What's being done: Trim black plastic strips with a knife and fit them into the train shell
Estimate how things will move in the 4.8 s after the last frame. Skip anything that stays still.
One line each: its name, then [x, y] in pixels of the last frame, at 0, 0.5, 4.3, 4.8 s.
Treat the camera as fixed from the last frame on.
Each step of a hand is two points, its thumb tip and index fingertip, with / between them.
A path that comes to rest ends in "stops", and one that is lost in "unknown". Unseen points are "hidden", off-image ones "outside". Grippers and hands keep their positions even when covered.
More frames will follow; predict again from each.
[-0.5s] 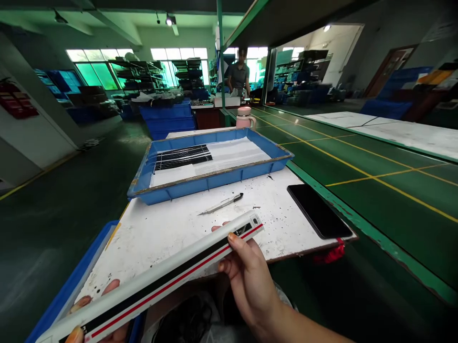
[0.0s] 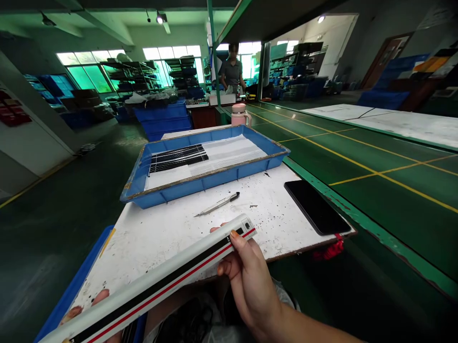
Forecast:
white model train shell with red stripe: [154, 284] [151, 274] [190, 200] [190, 200]
grey utility knife: [218, 204] [218, 204] hidden [233, 246]
black plastic strip: [161, 285] [160, 273] [148, 337] [179, 324]
right hand: [230, 229]/[219, 238] [239, 233]/[242, 211] unknown

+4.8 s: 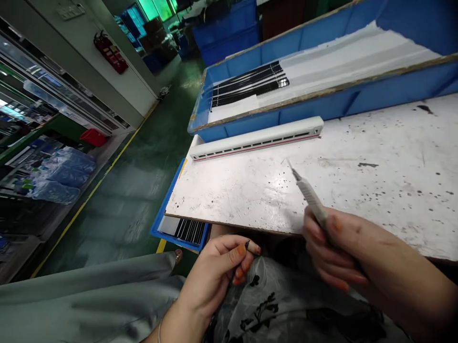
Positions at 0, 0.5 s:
grey utility knife: [318, 212] [312, 249]
black plastic strip: [242, 257] [251, 246]
left hand: [249, 243]/[257, 250] [257, 231]/[264, 244]
right hand: [320, 221]/[316, 253] [312, 273]/[292, 227]

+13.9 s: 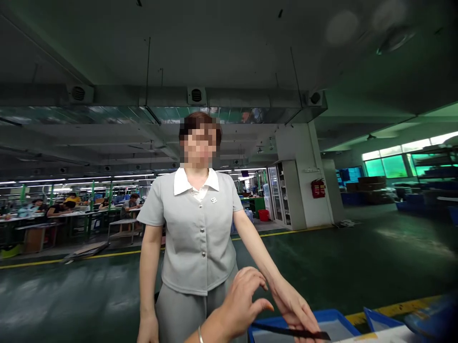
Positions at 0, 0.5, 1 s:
black plastic strip: [286, 331] [287, 326] outside
left hand: [278, 304]/[269, 293] [283, 317]/[282, 313] outside

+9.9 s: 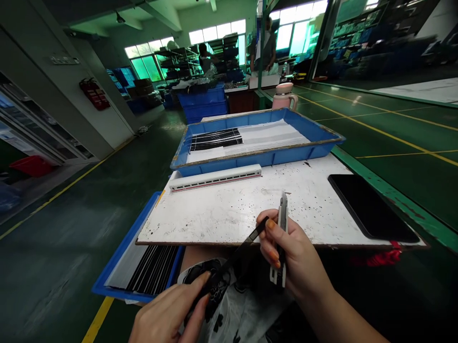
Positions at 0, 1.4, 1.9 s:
grey utility knife: [281, 240] [241, 263] [232, 256]
black plastic strip: [230, 261] [158, 322] [177, 318]
right hand: [261, 218]/[256, 224] [217, 268]/[222, 272] [208, 252]/[208, 254]

